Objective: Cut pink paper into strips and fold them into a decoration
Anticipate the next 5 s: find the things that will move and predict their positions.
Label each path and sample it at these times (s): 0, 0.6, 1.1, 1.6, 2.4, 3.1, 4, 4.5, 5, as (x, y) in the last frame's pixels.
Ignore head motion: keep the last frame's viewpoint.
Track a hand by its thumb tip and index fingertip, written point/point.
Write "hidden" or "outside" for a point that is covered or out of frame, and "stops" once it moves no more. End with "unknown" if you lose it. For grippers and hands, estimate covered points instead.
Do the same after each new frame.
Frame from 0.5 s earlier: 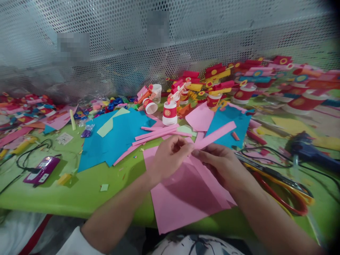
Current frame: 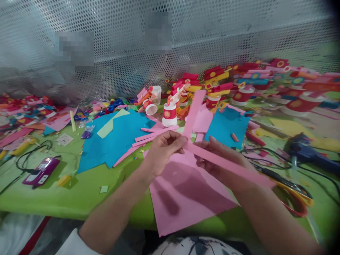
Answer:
left hand: (189, 139)/(184, 142) (188, 139)/(182, 143) (195, 145)/(194, 146) (193, 146)/(193, 147) (188, 141)/(191, 147) (187, 138)/(189, 141) (196, 144)/(196, 140) (195, 143)/(198, 143) (192, 141)/(193, 142)
right hand: (205, 141)/(196, 146) (188, 145)/(189, 149) (195, 146)/(195, 148) (195, 148)/(196, 148) (196, 149)/(193, 144) (203, 152)/(188, 142) (196, 148)/(193, 145) (196, 149)/(195, 149) (191, 150)/(189, 151)

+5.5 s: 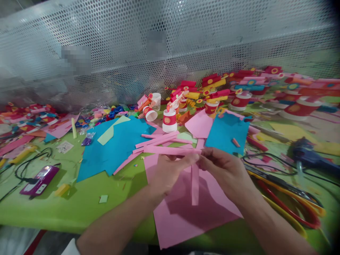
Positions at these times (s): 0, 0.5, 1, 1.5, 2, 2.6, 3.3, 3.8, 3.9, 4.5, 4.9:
interfolded pink paper strips: (194, 152) (195, 153) (193, 155) (193, 154) (194, 152) (192, 149) (195, 161) (199, 163) (198, 163) (199, 163) (195, 161)
left hand: (198, 152)/(197, 151) (198, 154)/(201, 151) (206, 165)/(198, 161) (205, 164)/(201, 165) (201, 155)/(198, 154) (194, 152)/(194, 151) (197, 149)/(194, 153) (198, 152)/(195, 152) (198, 151)/(195, 153) (193, 149)/(193, 153) (196, 153)/(195, 158)
right hand: (195, 156)/(196, 160) (200, 155)/(197, 155) (199, 153)/(198, 158) (199, 152)/(199, 160) (199, 150)/(198, 155) (199, 153)/(198, 152) (198, 156)/(200, 155) (200, 156)/(197, 157) (199, 157)/(197, 157) (198, 157)/(193, 155) (197, 163)/(192, 158)

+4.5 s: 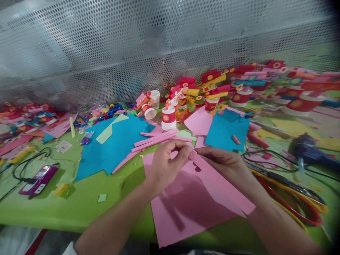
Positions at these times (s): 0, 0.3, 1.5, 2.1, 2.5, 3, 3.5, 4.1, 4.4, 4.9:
interfolded pink paper strips: (198, 161) (194, 159) (198, 164) (196, 167) (197, 166) (197, 166) (196, 165) (191, 168) (192, 172) (191, 174)
left hand: (192, 147)/(192, 151) (195, 150)/(194, 156) (194, 151)/(195, 150) (193, 154)/(194, 158) (191, 148)/(193, 154) (193, 153)/(192, 155) (190, 152)/(192, 152) (189, 157)/(191, 157) (192, 159)/(191, 159) (190, 156)/(190, 162)
right hand: (197, 155)/(192, 153) (196, 161)/(191, 156) (193, 158)/(189, 153) (191, 160)/(186, 156) (193, 158)/(194, 161) (193, 157)/(194, 159) (192, 157)/(194, 161) (189, 162)/(191, 166) (188, 163)/(189, 167) (188, 160)/(191, 170)

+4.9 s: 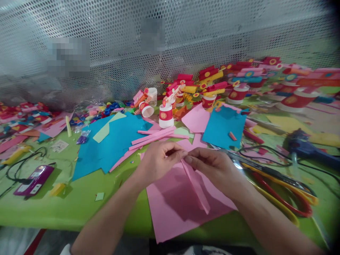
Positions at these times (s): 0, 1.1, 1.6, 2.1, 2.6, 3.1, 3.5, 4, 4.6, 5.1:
interfolded pink paper strips: (188, 170) (186, 145) (186, 144) (189, 144) (187, 151) (189, 155) (197, 157) (197, 158) (198, 150) (194, 147)
left hand: (187, 153)/(187, 159) (191, 146)/(193, 144) (192, 148)/(194, 149) (186, 146)/(190, 145) (190, 148)/(189, 148) (190, 146)/(191, 146) (190, 146)/(194, 147) (185, 144)/(186, 149) (180, 143)/(181, 146) (181, 143)/(179, 143)
right hand: (185, 156)/(188, 167) (191, 146)/(189, 146) (192, 146)/(191, 146) (196, 147)/(197, 146) (192, 153)/(194, 149) (191, 152)/(192, 151) (194, 152)/(194, 150) (189, 158)/(187, 149) (191, 153)/(186, 146) (197, 147)/(195, 143)

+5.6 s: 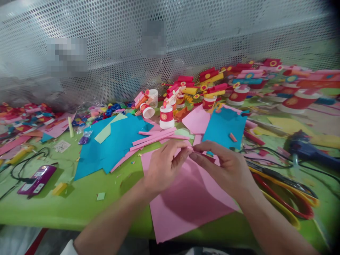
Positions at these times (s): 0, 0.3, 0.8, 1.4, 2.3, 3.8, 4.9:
interfolded pink paper strips: (191, 150) (192, 151) (191, 151) (190, 152) (189, 153) (191, 160) (193, 145)
left hand: (190, 151)/(189, 148) (194, 150)/(190, 147) (191, 148)/(193, 147) (191, 155)/(195, 152) (189, 148)/(188, 156) (191, 155)/(188, 164) (158, 133)/(173, 132)
right hand: (191, 152)/(190, 152) (192, 150)/(196, 155) (192, 152)/(192, 149) (193, 152)/(191, 153) (188, 153)/(187, 157) (190, 151)/(188, 155) (200, 144)/(202, 146)

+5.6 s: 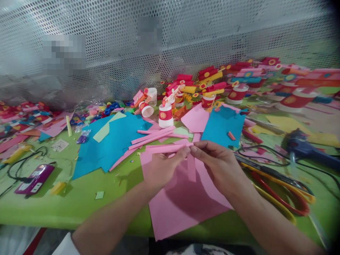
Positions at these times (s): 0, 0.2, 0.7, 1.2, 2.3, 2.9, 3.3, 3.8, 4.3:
interfolded pink paper strips: (186, 148) (185, 146) (183, 145) (175, 140) (167, 134) (185, 145) stops
left hand: (189, 146)/(189, 143) (184, 143)/(184, 140) (184, 142)/(186, 147) (176, 138)/(178, 141) (168, 133)/(169, 132) (188, 144)/(190, 142) (188, 145)/(188, 142) (186, 149)/(193, 143) (185, 142)/(189, 142)
right hand: (191, 148)/(191, 146) (189, 146)/(185, 145) (184, 151)/(188, 159) (180, 154)/(186, 165) (176, 163)/(176, 162) (190, 146)/(182, 144) (190, 145)/(184, 144) (190, 143)/(187, 144) (189, 146)/(187, 146)

